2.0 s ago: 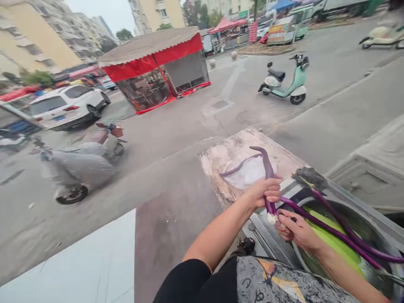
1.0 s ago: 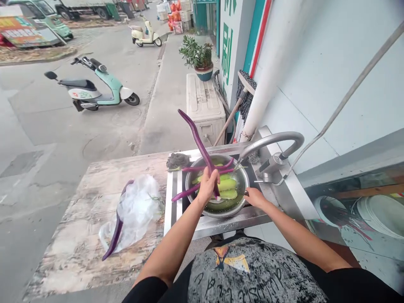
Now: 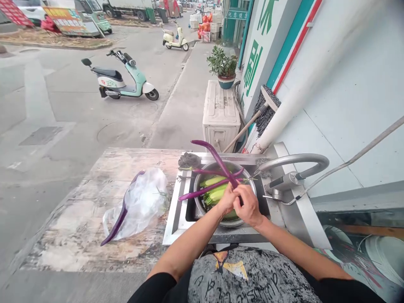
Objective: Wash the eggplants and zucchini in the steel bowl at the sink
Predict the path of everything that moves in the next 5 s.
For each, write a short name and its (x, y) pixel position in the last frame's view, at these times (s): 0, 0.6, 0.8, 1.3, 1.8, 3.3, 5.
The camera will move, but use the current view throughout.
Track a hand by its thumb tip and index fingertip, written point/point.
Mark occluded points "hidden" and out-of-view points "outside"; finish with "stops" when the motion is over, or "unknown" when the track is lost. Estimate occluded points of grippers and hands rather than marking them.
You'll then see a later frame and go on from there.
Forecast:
long purple eggplant with hooked tip: (218, 160) (260, 181) (259, 176) (234, 146) (143, 182) (148, 207) (148, 207)
long purple eggplant: (201, 192) (201, 192) (201, 192) (201, 192) (207, 191) (211, 191) (197, 207)
left hand: (244, 187)/(239, 184) (243, 158)/(239, 166) (245, 158)/(245, 168) (221, 147)/(219, 152) (147, 194)/(138, 191) (197, 199)/(197, 195) (230, 182)/(226, 188)
right hand: (233, 198)/(229, 189) (262, 209)/(258, 202) (258, 201)/(259, 204) (240, 199)/(240, 194) (226, 183)/(224, 182) (233, 192)/(237, 193) (232, 181)/(234, 184)

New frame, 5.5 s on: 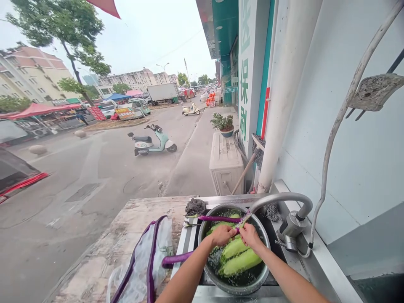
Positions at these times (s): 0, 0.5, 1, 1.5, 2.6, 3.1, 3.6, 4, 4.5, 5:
long purple eggplant: (188, 256) (206, 244) (206, 243) (212, 240) (193, 247) (182, 264) (171, 281) (166, 237) (143, 300) (152, 259)
right hand: (238, 230)/(241, 232) (237, 231)/(239, 233) (236, 229)/(238, 232) (246, 228)/(251, 213) unknown

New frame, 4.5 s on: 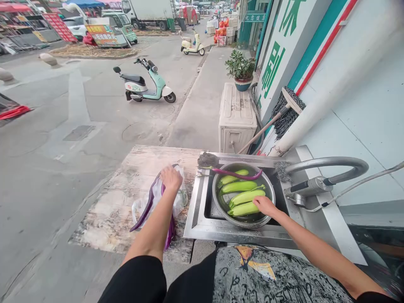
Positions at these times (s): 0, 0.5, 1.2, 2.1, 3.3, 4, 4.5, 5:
long purple eggplant: (170, 226) (170, 198) stops
curved purple eggplant: (237, 175) (238, 172) (212, 203) (223, 213) (229, 199) (228, 187) (258, 182) (147, 192)
left hand: (181, 171)/(172, 167) (224, 159)/(224, 162) (246, 191)/(245, 188) unknown
right hand: (255, 201)/(255, 207) (258, 200)/(255, 200) (253, 186)/(251, 191) (252, 196)/(253, 199) (257, 196)/(256, 188) (258, 196)/(254, 196) unknown

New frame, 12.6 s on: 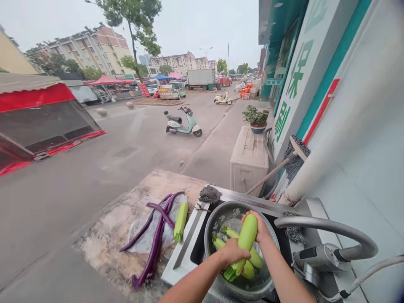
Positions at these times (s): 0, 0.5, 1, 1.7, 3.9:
thick green zucchini: (245, 241) (190, 214) (173, 215) (170, 224) (170, 224)
light green zucchini: (252, 254) (252, 254) (247, 247) (238, 235) (232, 243)
left hand: (249, 255)/(244, 247) (190, 231)/(183, 221) (171, 228)/(163, 216) (237, 229)/(239, 234) (229, 233)/(230, 235)

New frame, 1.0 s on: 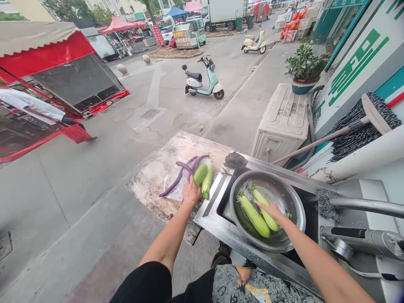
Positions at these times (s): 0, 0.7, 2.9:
light green zucchini: (270, 212) (269, 205) (260, 211)
left hand: (199, 186)/(191, 176) (264, 199)/(264, 203) (255, 200)/(254, 202)

